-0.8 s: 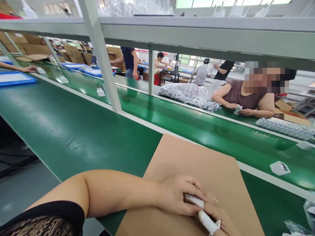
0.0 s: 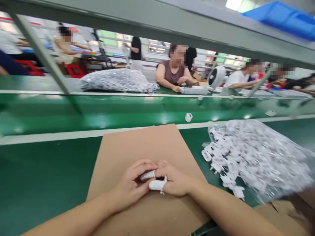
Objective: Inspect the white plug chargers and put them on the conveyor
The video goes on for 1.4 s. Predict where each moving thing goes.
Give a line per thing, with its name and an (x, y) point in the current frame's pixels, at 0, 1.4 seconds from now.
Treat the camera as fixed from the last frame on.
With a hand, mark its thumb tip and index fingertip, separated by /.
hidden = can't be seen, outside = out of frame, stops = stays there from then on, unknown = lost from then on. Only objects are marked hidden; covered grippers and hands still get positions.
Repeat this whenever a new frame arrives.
left hand: (151, 178)/(158, 169) (152, 170)/(152, 156)
right hand: (148, 187)/(147, 189) (217, 183)/(227, 178)

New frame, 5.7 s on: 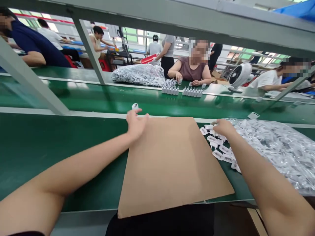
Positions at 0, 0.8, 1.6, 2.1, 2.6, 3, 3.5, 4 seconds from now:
white charger body: hidden (171, 138) (174, 146) (173, 146) (171, 147) stops
white two-pin plug cap: hidden (183, 137) (179, 137) (175, 142) (172, 144) stops
right hand: (214, 129)/(211, 126) (184, 139)/(181, 131) (182, 142)/(182, 136) (181, 146)/(174, 137) (177, 146)/(174, 136) (175, 145)/(172, 138) stops

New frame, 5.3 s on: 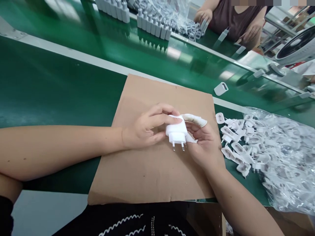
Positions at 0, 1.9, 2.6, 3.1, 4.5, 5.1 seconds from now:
white charger body: (176, 127) (173, 128) (162, 62) (65, 33) stops
white two-pin plug cap: (177, 138) (157, 128) (157, 56) (55, 18) stops
white charger body: (221, 88) (221, 88) (221, 88) (221, 88) (175, 127) (172, 127)
white two-pin plug cap: hidden hidden (217, 119) (222, 108) (182, 127) (179, 124)
left hand: (172, 131)/(184, 124) (171, 143)/(182, 124) (162, 69)/(153, 62) (159, 55)/(144, 33) (183, 134)/(181, 131) (183, 133)/(179, 130)

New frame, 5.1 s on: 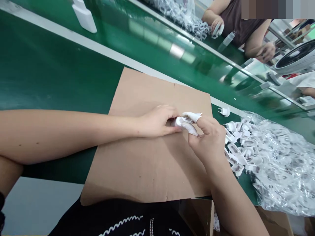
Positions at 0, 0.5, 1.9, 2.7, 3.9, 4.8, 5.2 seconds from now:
white charger body: (175, 122) (187, 117) (194, 115) (201, 122) (206, 117) (200, 118) (199, 118)
white two-pin plug cap: (181, 121) (183, 114) (196, 107) (186, 111) (195, 110) (193, 112) (191, 113)
left hand: (184, 129)/(179, 127) (179, 121)/(185, 114) (148, 24)/(156, 47) (193, 110)/(188, 120) (201, 116)/(192, 127) (195, 121)/(198, 119) (193, 121)/(196, 118)
right hand: (190, 124)/(185, 124) (183, 125)/(193, 104) (190, 116)/(192, 109) (189, 120)/(190, 109) (193, 123)/(198, 111) stops

